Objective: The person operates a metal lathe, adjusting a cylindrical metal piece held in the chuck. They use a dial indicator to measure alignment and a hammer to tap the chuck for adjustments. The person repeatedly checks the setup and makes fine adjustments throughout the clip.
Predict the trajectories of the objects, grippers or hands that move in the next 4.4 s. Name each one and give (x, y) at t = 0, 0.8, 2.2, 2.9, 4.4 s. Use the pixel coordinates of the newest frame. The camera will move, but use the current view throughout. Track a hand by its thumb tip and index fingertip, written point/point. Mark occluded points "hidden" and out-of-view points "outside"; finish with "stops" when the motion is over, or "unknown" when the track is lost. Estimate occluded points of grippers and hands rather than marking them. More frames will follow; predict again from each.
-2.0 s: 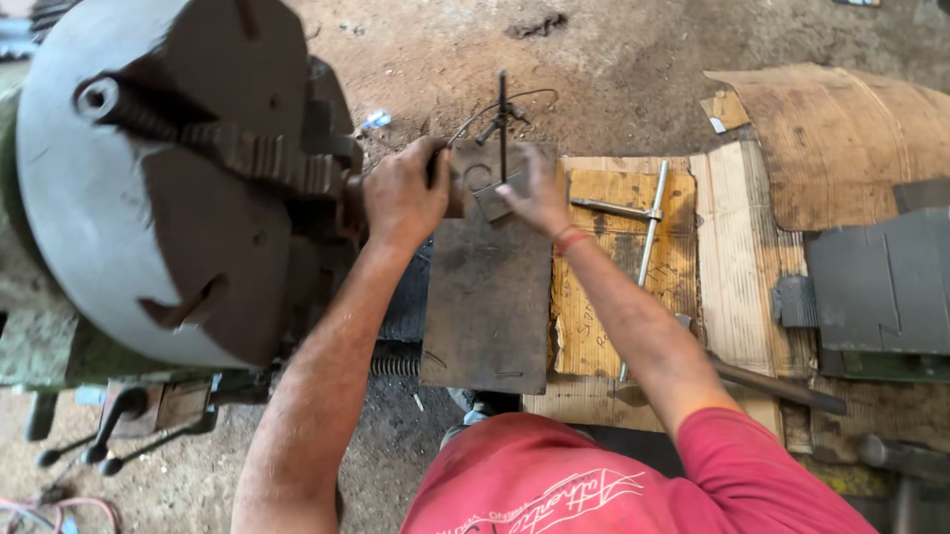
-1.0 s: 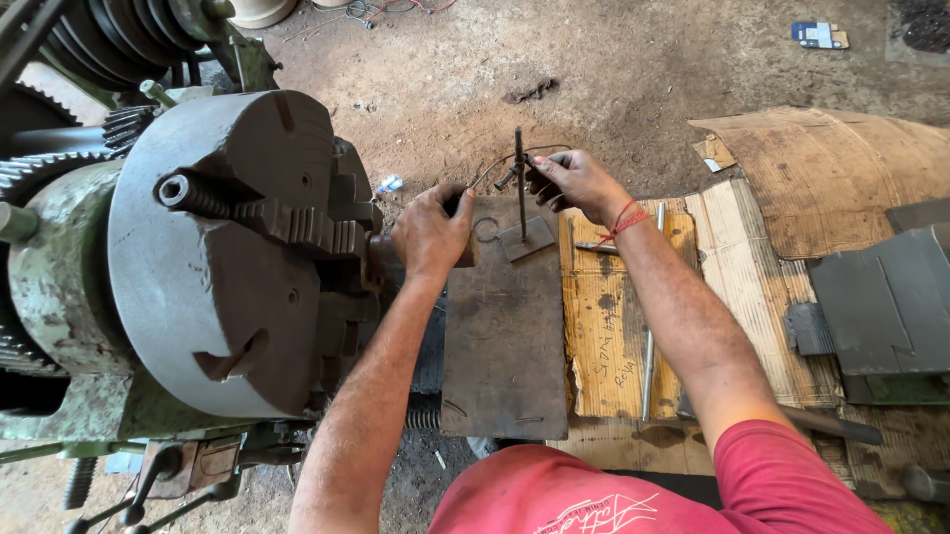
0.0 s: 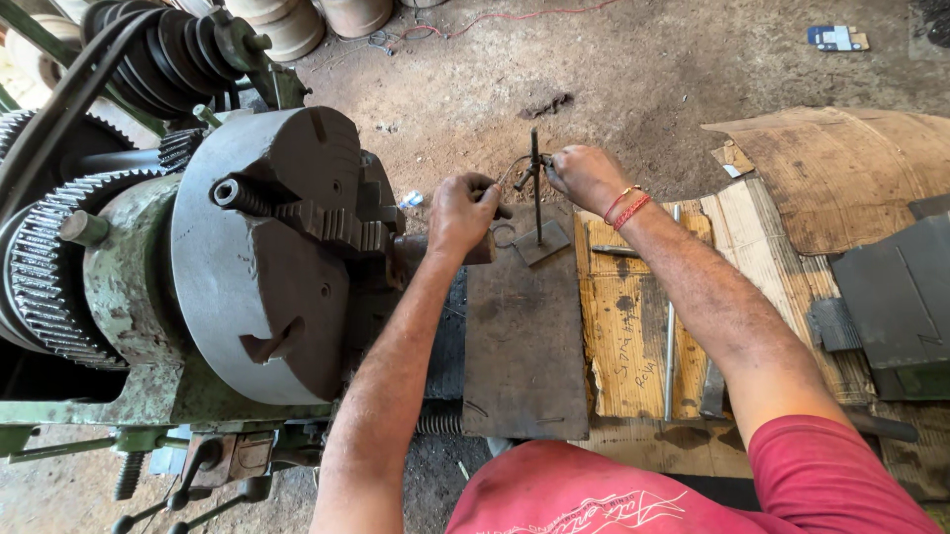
left hand: (492, 190)/(491, 190) (485, 200)/(485, 206) (481, 215)/(469, 224) stops
right hand: (543, 173)/(560, 171) (539, 171)/(539, 178) (541, 153)/(549, 156) (549, 147)/(546, 173) (556, 145)/(547, 170)

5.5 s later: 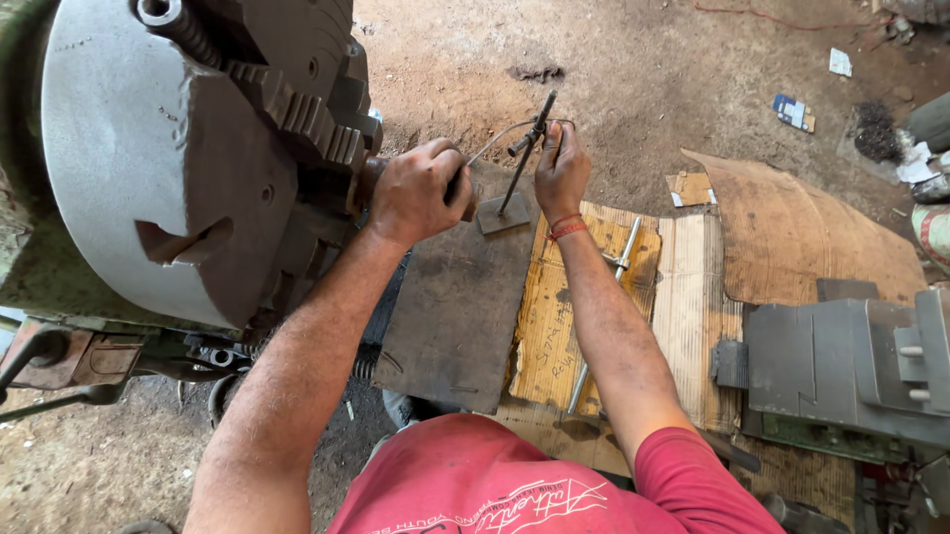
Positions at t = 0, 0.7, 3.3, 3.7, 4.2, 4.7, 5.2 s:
surface gauge with square base and wire pointer: (521, 166) (522, 164) (538, 131) (538, 131) (525, 164) (531, 133) (558, 142)
large gray four-jaw lathe chuck: (208, 148) (208, 148) (247, 139) (218, 128) stops
left hand: (467, 170)/(458, 170) (468, 168)/(458, 169) outside (473, 155)/(473, 130) (467, 153)/(463, 142) (409, 158)/(404, 152) (405, 149)/(404, 150)
right hand: (553, 115)/(546, 134) (568, 107)/(545, 135) (454, 212)/(458, 159) (518, 169)/(520, 155) (534, 125)/(538, 121) (558, 97)/(521, 126) (558, 107)/(550, 106)

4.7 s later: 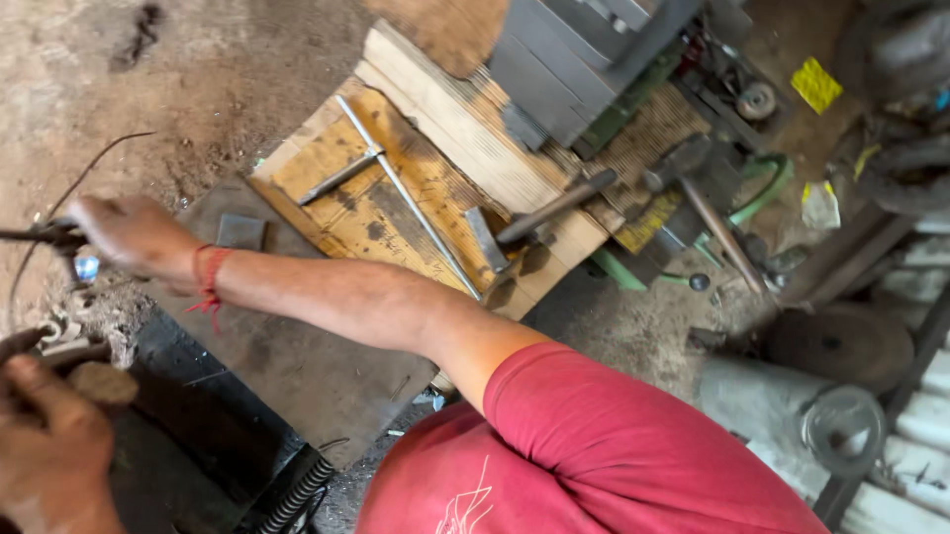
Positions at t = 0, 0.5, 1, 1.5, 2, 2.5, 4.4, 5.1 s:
surface gauge with square base and wire pointer: (67, 237) (77, 235) (134, 257) (114, 263) (147, 225) (169, 214) (178, 330) (178, 330)
left hand: (37, 390)/(36, 379) (20, 389)/(36, 376) (74, 330)/(65, 316) outside outside outside unknown
right hand: (25, 171)/(66, 228) (6, 212)/(25, 197) (83, 180)/(81, 195) (75, 143)/(124, 197) (207, 283)/(192, 222) (233, 291)/(211, 233) unknown

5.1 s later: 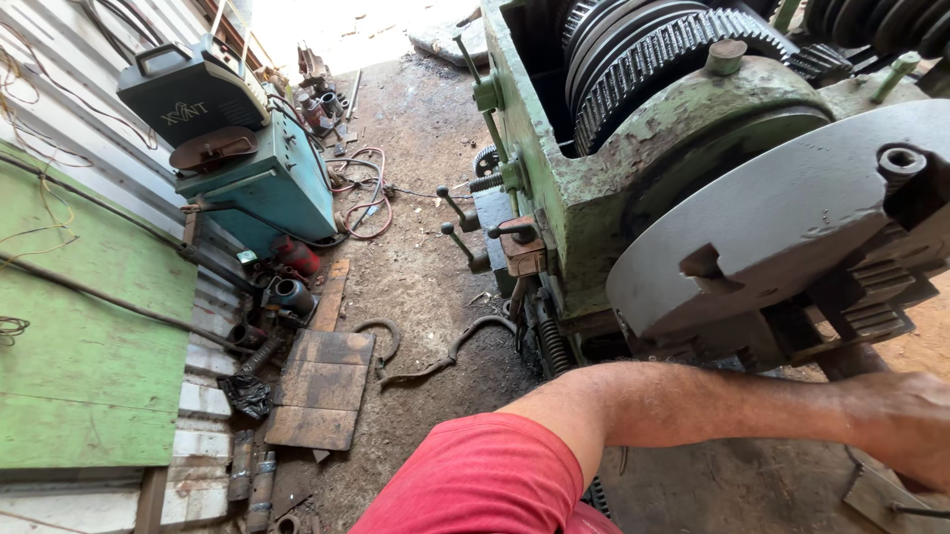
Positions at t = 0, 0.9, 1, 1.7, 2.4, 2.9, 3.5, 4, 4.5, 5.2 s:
surface gauge with square base and wire pointer: (888, 504) (888, 504) (888, 504) (888, 504) outside outside outside stops
large gray four-jaw lathe chuck: (787, 245) (787, 245) (787, 245) (787, 245) (787, 245) (787, 245) (787, 245) hidden hidden (731, 228)

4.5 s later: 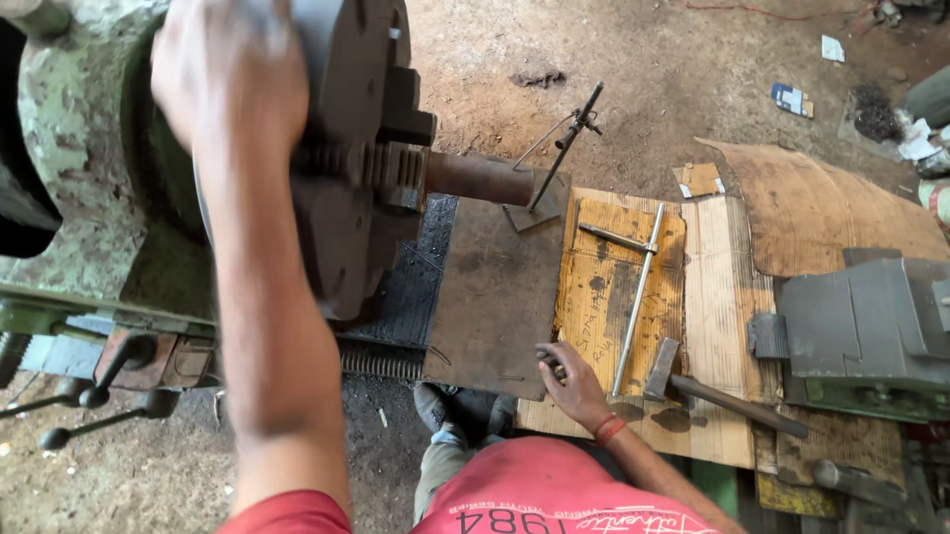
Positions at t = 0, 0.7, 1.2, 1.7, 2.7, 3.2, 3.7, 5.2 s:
large gray four-jaw lathe chuck: hidden (296, 145) (302, 125) (292, 143) stops
right hand: (541, 366)/(540, 348) (533, 339)/(530, 320) (535, 353)/(531, 340) (541, 356)/(538, 346) (531, 364)/(528, 355) (545, 329)/(541, 313) (589, 129)/(597, 114) (573, 360)/(565, 366)

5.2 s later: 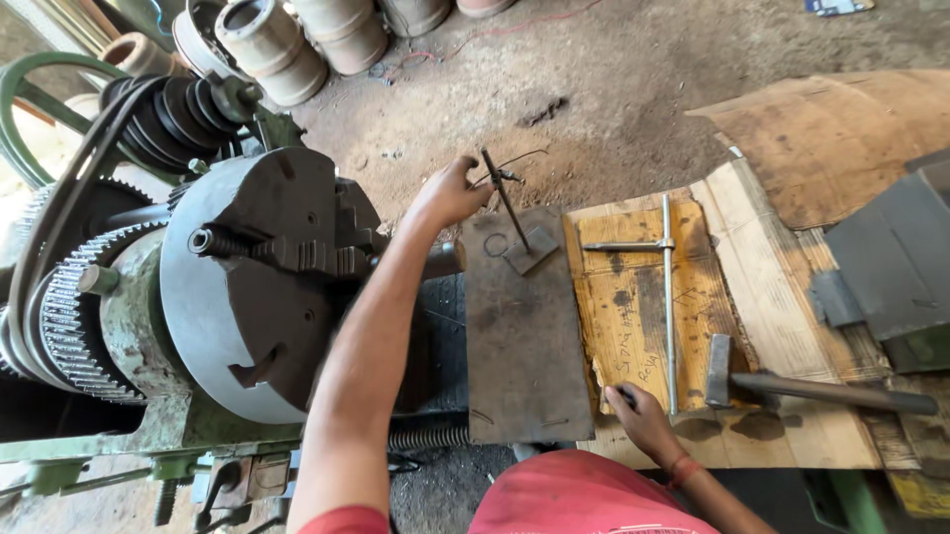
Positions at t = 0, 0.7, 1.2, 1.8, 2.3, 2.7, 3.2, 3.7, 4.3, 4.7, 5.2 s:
surface gauge with square base and wire pointer: (512, 215) (522, 259) (502, 338) (523, 346) (515, 338) (520, 341) (522, 341) (521, 337) (506, 329) (511, 282) (525, 213)
left hand: (492, 187)/(471, 165) (493, 237)/(493, 240) (476, 301)/(472, 300) (477, 327)/(504, 328) (493, 356)/(515, 353) (519, 375)/(536, 372) (503, 387)/(527, 381) (500, 388)/(525, 393) (512, 397)/(523, 394) (490, 314)/(484, 307) (450, 189)/(453, 190)
right hand: (606, 388)/(605, 395) (633, 394)/(626, 394) (629, 401)/(627, 405) (596, 395)/(592, 399) (546, 361)/(538, 357) (528, 311)/(523, 295) (519, 318)/(516, 311) (523, 315)/(521, 308) (512, 348)/(504, 319) (513, 277)/(507, 269) (504, 193)/(506, 183)

